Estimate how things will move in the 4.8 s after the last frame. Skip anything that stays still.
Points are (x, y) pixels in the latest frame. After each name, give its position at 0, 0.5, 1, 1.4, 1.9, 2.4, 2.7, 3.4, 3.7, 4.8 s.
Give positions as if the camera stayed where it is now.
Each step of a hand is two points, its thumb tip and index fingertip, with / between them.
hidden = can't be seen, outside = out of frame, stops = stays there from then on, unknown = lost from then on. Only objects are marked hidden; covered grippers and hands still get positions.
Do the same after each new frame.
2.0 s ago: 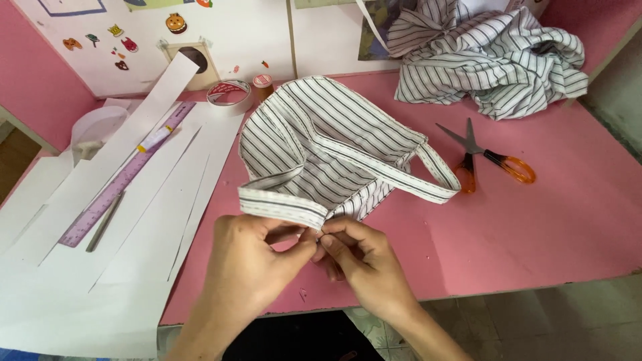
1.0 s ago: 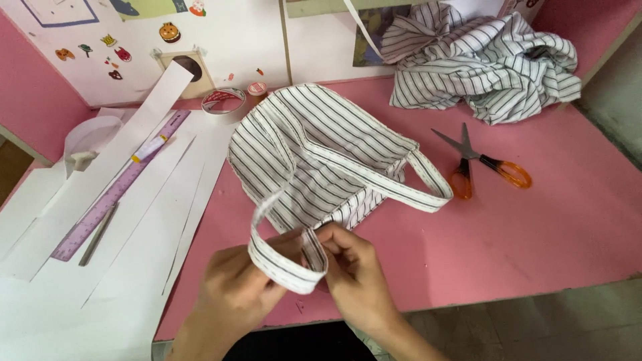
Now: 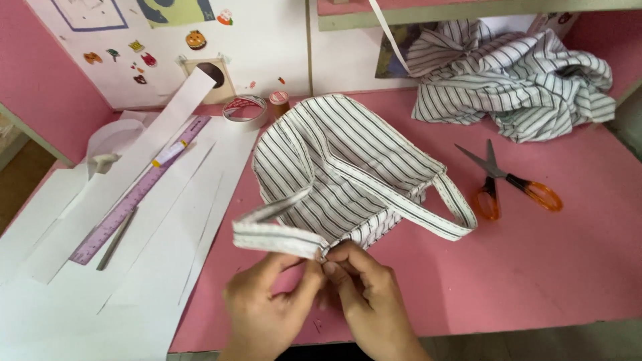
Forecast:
white striped fabric tote bag: (339, 172) (347, 173) (347, 178) (348, 178) (346, 179) (345, 180) (341, 178) (333, 173) (334, 172) (316, 178)
sewing needle with pink thread: hidden (325, 264) (323, 267) (327, 266) (327, 267) hidden hidden hidden hidden (328, 210)
left hand: (314, 260)/(309, 253) (315, 252)/(309, 260) (315, 251)/(312, 256) (313, 254)/(308, 273) (309, 260)/(309, 257) (298, 269)/(301, 263) (298, 276)/(305, 255) (310, 267)/(298, 258) (301, 260)/(295, 255) (283, 267)/(286, 256)
right hand: (328, 268)/(326, 276) (335, 270)/(327, 281) (333, 269)/(330, 287) (332, 271)/(329, 281) (327, 274)/(321, 285) (322, 274)/(322, 292) (327, 275)/(318, 282) (321, 271)/(309, 267) (317, 268)/(307, 261) (332, 217)/(329, 211)

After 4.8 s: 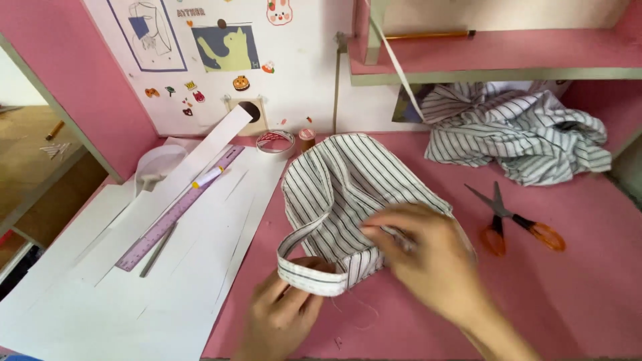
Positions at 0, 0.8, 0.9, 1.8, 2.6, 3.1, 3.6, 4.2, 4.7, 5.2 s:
white striped fabric tote bag: (349, 201) (348, 196) (347, 198) (353, 197) (351, 210) (350, 207) (351, 202) (341, 188) (330, 177) (349, 194)
sewing needle with pink thread: (361, 228) hidden hidden (314, 215) (408, 121) (461, 112) (391, 153) (327, 207) (338, 185) (320, 228)
left hand: (318, 276)/(322, 265) (295, 264)/(295, 256) (294, 266)/(299, 256) (300, 264)/(308, 253) (290, 276)/(304, 259) (300, 269)/(311, 256) (306, 279)/(299, 258) (320, 273)/(309, 245) (289, 264)/(324, 217) (270, 242)/(276, 251)
right hand: (364, 233)/(362, 228) (310, 240)/(309, 251) (311, 257)/(309, 260) (317, 217)/(313, 224) (416, 122)/(410, 125) (467, 114)/(459, 116) (406, 153)/(399, 144) (332, 207)/(321, 205) (351, 171)/(340, 182) (321, 228)/(310, 227)

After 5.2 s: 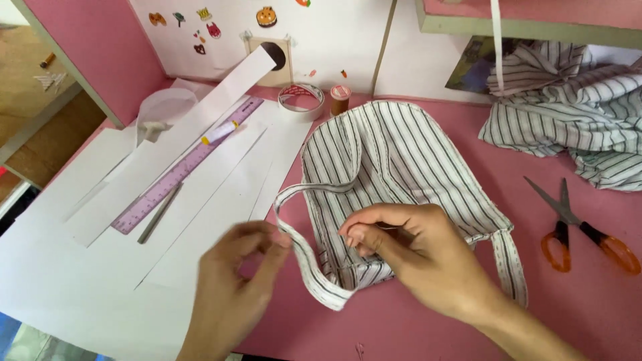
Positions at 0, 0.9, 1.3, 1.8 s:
sewing needle with pink thread: (353, 235) (341, 253) (338, 258) (340, 260)
left hand: (285, 241)/(290, 250) (332, 276)/(326, 275) (335, 275)/(322, 277) (337, 268)/(314, 287)
right hand: (355, 235)/(339, 231) (346, 243)/(333, 242) (342, 245)/(332, 239) (342, 242)/(338, 246)

